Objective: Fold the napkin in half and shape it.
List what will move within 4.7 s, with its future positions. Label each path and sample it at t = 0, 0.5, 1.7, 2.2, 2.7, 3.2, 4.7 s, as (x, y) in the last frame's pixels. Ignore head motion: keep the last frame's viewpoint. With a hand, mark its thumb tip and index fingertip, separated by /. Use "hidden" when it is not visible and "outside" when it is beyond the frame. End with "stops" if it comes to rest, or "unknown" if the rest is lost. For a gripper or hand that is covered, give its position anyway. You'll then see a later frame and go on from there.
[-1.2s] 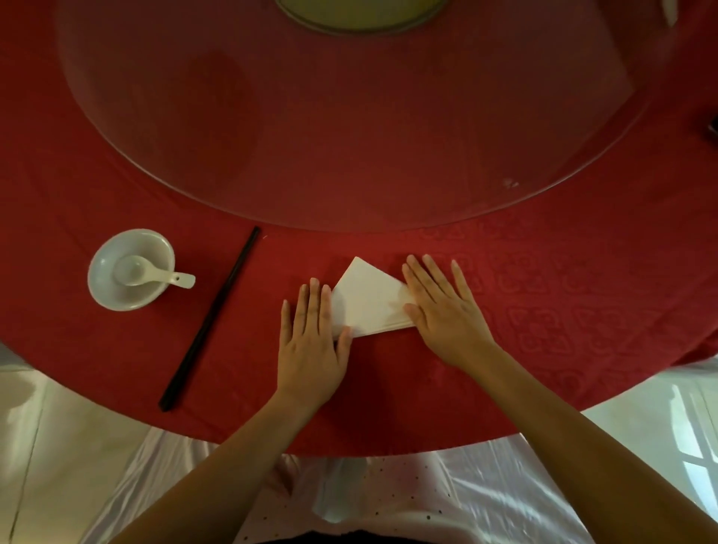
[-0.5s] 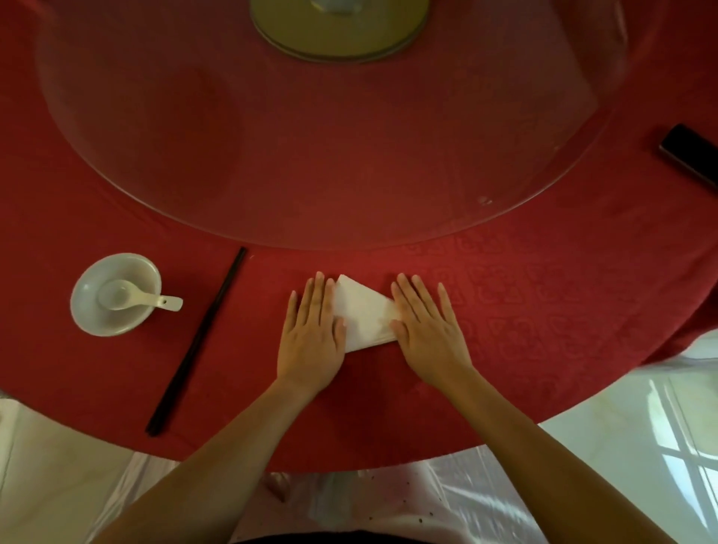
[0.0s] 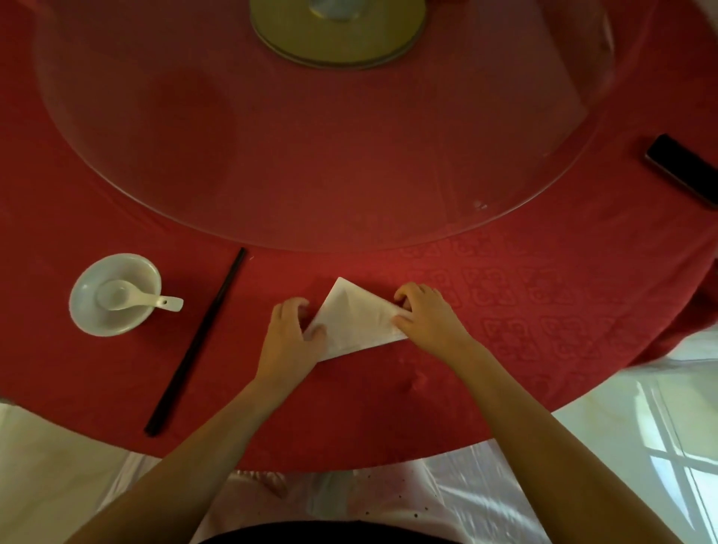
white cloth napkin: (355, 321) (335, 289) (261, 319) (256, 326) (237, 329) (235, 328) (242, 327)
left hand: (319, 324)/(308, 302) (285, 273)/(292, 264) (258, 355)/(246, 315) (233, 396)/(234, 373) (212, 391)/(205, 381) (215, 383)/(201, 381) (218, 381)/(216, 365)
right hand: (398, 316)/(396, 298) (366, 323)/(384, 318) (316, 336)/(311, 321) (293, 292)/(281, 295) (279, 291)/(266, 298) (277, 288)/(265, 296) (280, 297)/(252, 266)

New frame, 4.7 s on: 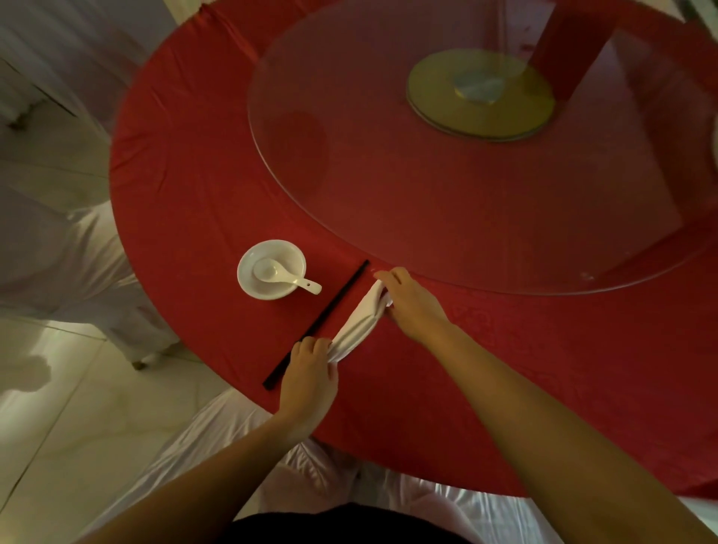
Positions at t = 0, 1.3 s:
right hand: (394, 306)/(378, 275) (386, 298)/(376, 289)

